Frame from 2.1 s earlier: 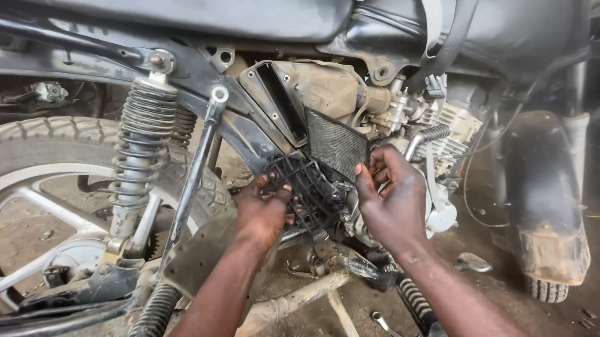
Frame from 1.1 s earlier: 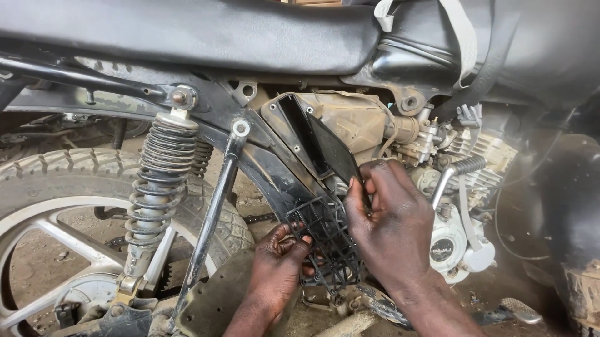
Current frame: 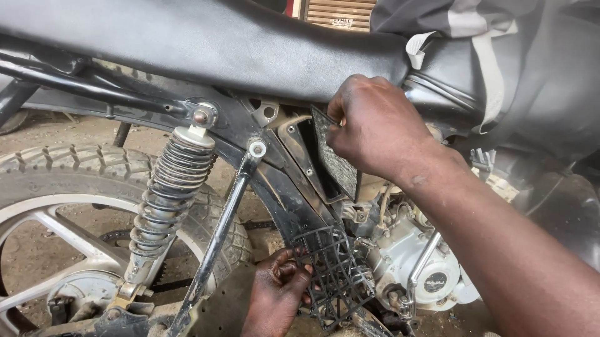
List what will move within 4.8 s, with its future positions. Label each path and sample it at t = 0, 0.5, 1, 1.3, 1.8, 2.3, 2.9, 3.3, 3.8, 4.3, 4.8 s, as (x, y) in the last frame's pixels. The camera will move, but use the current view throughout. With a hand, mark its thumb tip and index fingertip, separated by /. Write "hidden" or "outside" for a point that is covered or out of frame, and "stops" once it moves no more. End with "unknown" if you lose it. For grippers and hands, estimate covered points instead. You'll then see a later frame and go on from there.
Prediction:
black rectangular mesh filter screen: (336, 157) (342, 178) (320, 138) (317, 139) hidden hidden hidden hidden hidden hidden hidden
black plastic grid frame: (333, 274) (333, 274) (331, 274) (332, 275) (330, 275) (332, 278) (334, 282) (327, 274) outside outside outside
olive foam filter pad with holes: (221, 307) (221, 307) (221, 307) (221, 307) (221, 307) (221, 307) (221, 307) (221, 307) (221, 307) (221, 307) (293, 315)
left hand: (310, 267)/(309, 250) (311, 269)/(305, 247) (309, 269)/(307, 254) (310, 269)/(309, 255) (309, 267)/(306, 252) (308, 266)/(308, 252) (311, 273)/(309, 259) (310, 272)/(307, 260) (333, 328)/(326, 305) outside/(241, 316) outside/(190, 315)
right hand: (332, 139)/(326, 138) (335, 144)/(324, 129) (323, 145)/(325, 127) (306, 153)/(328, 129) (328, 161)/(350, 159) (324, 163)/(351, 139) (329, 176)/(351, 130) (349, 282)/(362, 229) outside/(366, 331) (325, 323)/(299, 328) (317, 316)/(321, 319)

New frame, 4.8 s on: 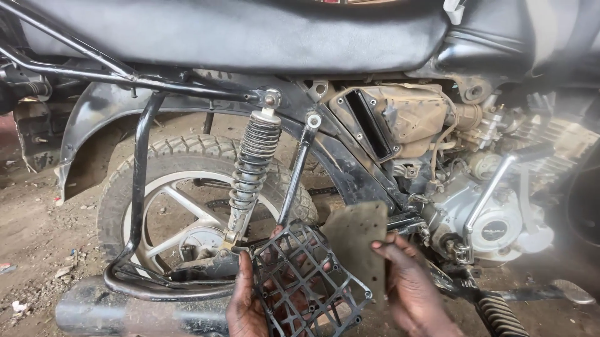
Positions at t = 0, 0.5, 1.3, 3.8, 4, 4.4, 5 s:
black plastic grid frame: (311, 284) (351, 289) (355, 288) hidden (332, 292) (340, 290) hidden
olive foam filter pad with holes: (356, 248) (427, 234) (399, 249) (344, 273) (409, 257) (426, 238) (346, 276)
left hand: (244, 249)/(281, 241) (285, 268)/(286, 252) (300, 256)/(301, 253) (284, 320)/(300, 304) (278, 249)/(300, 240) (281, 249)/(326, 231) (283, 245)/(339, 237)
right hand: (375, 247)/(379, 250) (443, 229)/(450, 237) (397, 263)/(389, 258) (396, 272)/(402, 268) (455, 237)/(460, 231) (451, 232)/(459, 225) (331, 331)/(338, 311)

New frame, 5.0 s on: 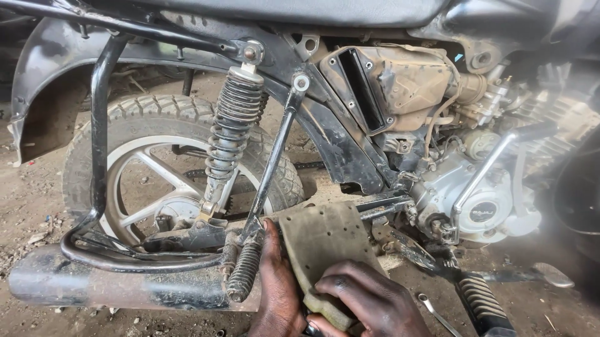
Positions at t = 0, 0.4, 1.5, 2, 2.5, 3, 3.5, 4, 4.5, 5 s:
olive foam filter pad with holes: (328, 255) (324, 254) (335, 256) (335, 248) (341, 255) (375, 283) (377, 293) (385, 287) (450, 266) (402, 295)
left hand: (262, 219)/(324, 213) (259, 221)/(319, 216) (284, 213)/(333, 217) (324, 242)/(328, 240) (322, 253)/(312, 262) (343, 282)/(354, 272) (347, 297)/(359, 280) (344, 242)/(368, 238) (371, 322)/(386, 314) (338, 245)/(362, 260)
right hand: (308, 312)/(317, 291) (331, 312)/(316, 301) (340, 307)/(315, 286) (349, 302)/(324, 281) (362, 273)/(350, 253) (400, 232)/(398, 219) (405, 246)/(397, 225) (406, 240)/(408, 220) (450, 228)/(451, 213) (414, 249)/(412, 235)

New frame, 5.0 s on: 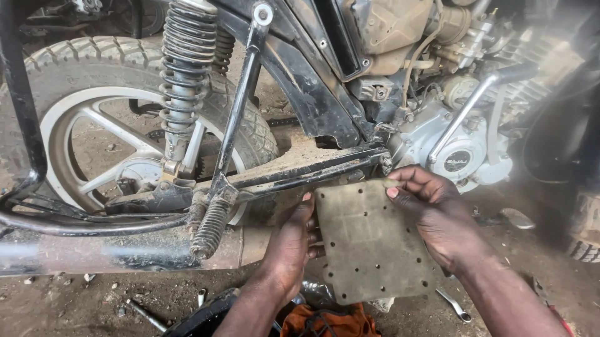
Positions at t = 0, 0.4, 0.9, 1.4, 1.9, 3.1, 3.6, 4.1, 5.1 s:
olive foam filter pad with holes: (372, 241) (366, 239) (370, 236) (370, 239) (369, 242) (369, 244) (373, 249) (354, 248) (339, 230)
left hand: (307, 194)/(333, 208) (318, 206)/(317, 193) (325, 220)/(318, 196) (320, 212)/(314, 207) (321, 205)/(316, 204) (346, 203)/(330, 194) (365, 218)/(354, 200) (326, 199)/(330, 213) (298, 188)/(304, 203)
right hand: (385, 196)/(383, 182) (378, 199)/(374, 187) (382, 193)/(378, 182) (380, 194)/(377, 181) (381, 193)/(375, 181) (375, 199)/(376, 177) (365, 209)/(355, 188) (378, 233)/(367, 208) (379, 225)/(368, 190)

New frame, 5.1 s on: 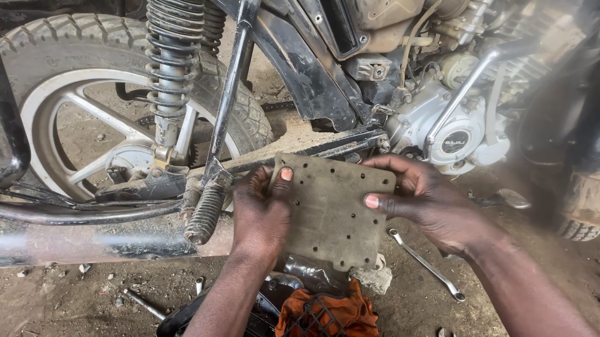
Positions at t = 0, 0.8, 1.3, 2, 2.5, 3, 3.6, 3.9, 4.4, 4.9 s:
olive foam filter pad with holes: (331, 211) (327, 206) (328, 203) (329, 203) (345, 199) (354, 198) (345, 203) (335, 206) (333, 203) (324, 197)
left hand: (288, 169)/(295, 184) (284, 167)/(287, 183) (283, 168)/(289, 179) (280, 170)/(285, 180) (301, 174)/(302, 173) (309, 178)/(310, 181) (314, 172)/(319, 171) (312, 184)/(306, 176) (307, 181)/(300, 172) (298, 176)/(294, 172)
right hand: (371, 205)/(361, 170) (370, 187)/(369, 161) (378, 176)/(373, 157) (375, 179)/(370, 159) (392, 170)/(389, 147) (397, 168)/(396, 145) (386, 169)/(382, 149) (380, 169)/(368, 152) (365, 182)/(378, 196) (367, 191)/(372, 191)

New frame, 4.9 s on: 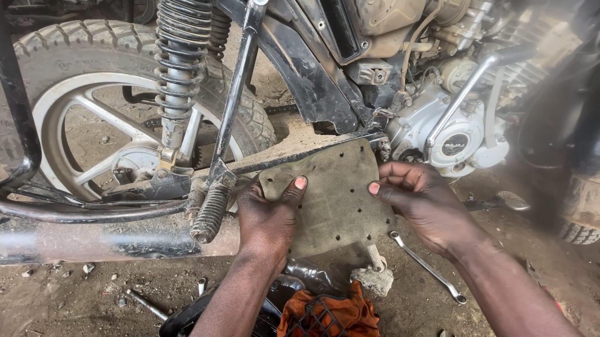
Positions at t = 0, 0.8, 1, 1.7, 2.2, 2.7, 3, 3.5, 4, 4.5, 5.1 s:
black plastic grid frame: (323, 317) (323, 317) (323, 317) (323, 317) (323, 317) (323, 317) (319, 320) (316, 318) (328, 269) (397, 229) (387, 171)
olive foam filter pad with holes: (328, 198) (318, 191) (316, 188) (347, 162) (336, 156) (318, 195) (310, 206) (297, 206) (287, 180) (301, 188) (308, 198)
left hand: (303, 178)/(299, 174) (293, 174)/(292, 170) (298, 168)/(295, 164) (322, 201)/(321, 192) (310, 197)/(309, 186) (300, 187)/(294, 188) (294, 203)/(287, 188) (289, 193)/(292, 184) (278, 184)/(272, 168) (289, 189)/(286, 179) (279, 201)/(276, 187)
right hand: (370, 193)/(375, 192) (339, 220)/(341, 192) (334, 214)/(336, 192) (362, 192)/(366, 183) (378, 193)/(371, 186) (353, 241)/(343, 230) (327, 335)/(317, 334) outside/(308, 336) (323, 279)/(330, 271) (378, 194)/(366, 235) (402, 167)/(394, 147)

